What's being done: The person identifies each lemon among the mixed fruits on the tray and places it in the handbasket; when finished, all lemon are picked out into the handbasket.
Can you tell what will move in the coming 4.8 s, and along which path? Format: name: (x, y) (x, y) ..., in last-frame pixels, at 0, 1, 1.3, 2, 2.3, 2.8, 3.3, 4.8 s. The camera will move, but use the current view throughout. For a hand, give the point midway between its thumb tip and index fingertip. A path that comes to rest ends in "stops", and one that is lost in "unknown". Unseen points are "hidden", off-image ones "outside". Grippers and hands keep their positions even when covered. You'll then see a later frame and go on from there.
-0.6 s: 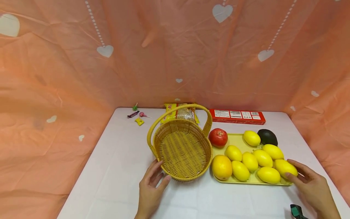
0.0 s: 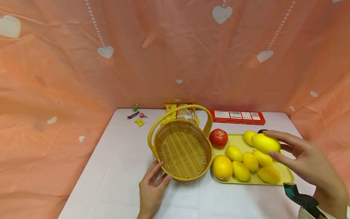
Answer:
yellow lemon: (266, 144) (194, 154) (184, 163) (187, 151) stops
yellow lemon: (269, 175) (269, 175) (269, 175) (269, 175) (269, 175) (269, 175) (269, 174) (182, 169)
right hand: (265, 144) (189, 156) (179, 164) (198, 151) (228, 151) (269, 164) (269, 173) (179, 168)

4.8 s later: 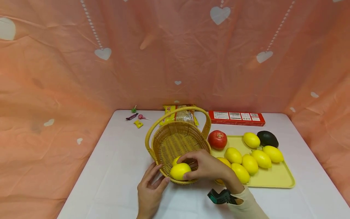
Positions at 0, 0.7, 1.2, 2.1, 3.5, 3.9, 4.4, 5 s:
yellow lemon: (180, 172) (179, 164) stops
yellow lemon: (273, 154) (273, 154) (273, 154) (274, 154) (215, 157) (192, 169) (178, 167) (178, 167)
right hand: (178, 171) (208, 148) (256, 141) (271, 150) (209, 156) (185, 170) (185, 163) (259, 158)

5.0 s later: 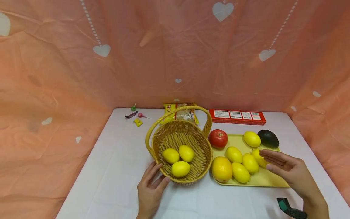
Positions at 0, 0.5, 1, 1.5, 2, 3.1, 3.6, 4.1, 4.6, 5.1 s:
yellow lemon: (259, 158) (261, 158) (266, 156) (242, 156) (206, 165) (180, 173) stops
yellow lemon: (250, 163) (250, 163) (250, 163) (250, 163) (250, 163) (250, 163) (250, 163) (250, 164) (250, 156) (219, 157)
right hand: (260, 158) (265, 155) (266, 153) (241, 155) (202, 163) (205, 152) (255, 155) (247, 160) (247, 152) (217, 155)

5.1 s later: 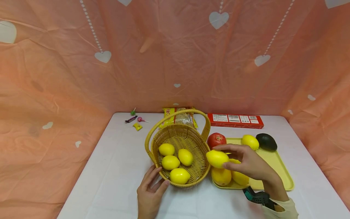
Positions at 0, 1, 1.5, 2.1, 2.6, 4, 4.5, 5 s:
yellow lemon: (218, 159) (177, 174) stops
yellow lemon: (240, 177) (240, 177) (240, 177) (240, 177) (239, 175) (203, 167) (187, 174) (185, 174)
right hand: (216, 157) (171, 174) (193, 162) (235, 163) (241, 169) (201, 166) (180, 174) (174, 171)

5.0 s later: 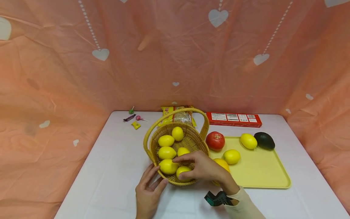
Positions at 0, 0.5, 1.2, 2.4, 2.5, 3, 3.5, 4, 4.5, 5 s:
yellow lemon: (184, 173) (195, 158) stops
yellow lemon: (231, 157) (231, 157) (231, 157) (200, 164) (195, 169) (185, 173) stops
yellow lemon: (248, 141) (248, 141) (248, 141) (248, 141) (248, 141) (248, 141) (248, 141) (240, 142) (240, 137) (221, 147)
right hand: (173, 170) (207, 146) (229, 146) (197, 163) (192, 167) (210, 151) (248, 135) (239, 138) (238, 136) (220, 147)

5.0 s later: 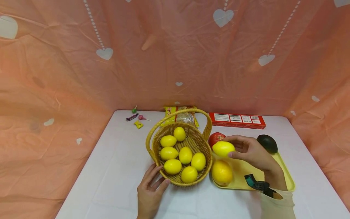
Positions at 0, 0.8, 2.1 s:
yellow lemon: (224, 149) (198, 169) (193, 174)
left hand: (163, 173) (163, 172) (143, 163)
right hand: (223, 148) (192, 169) (215, 143)

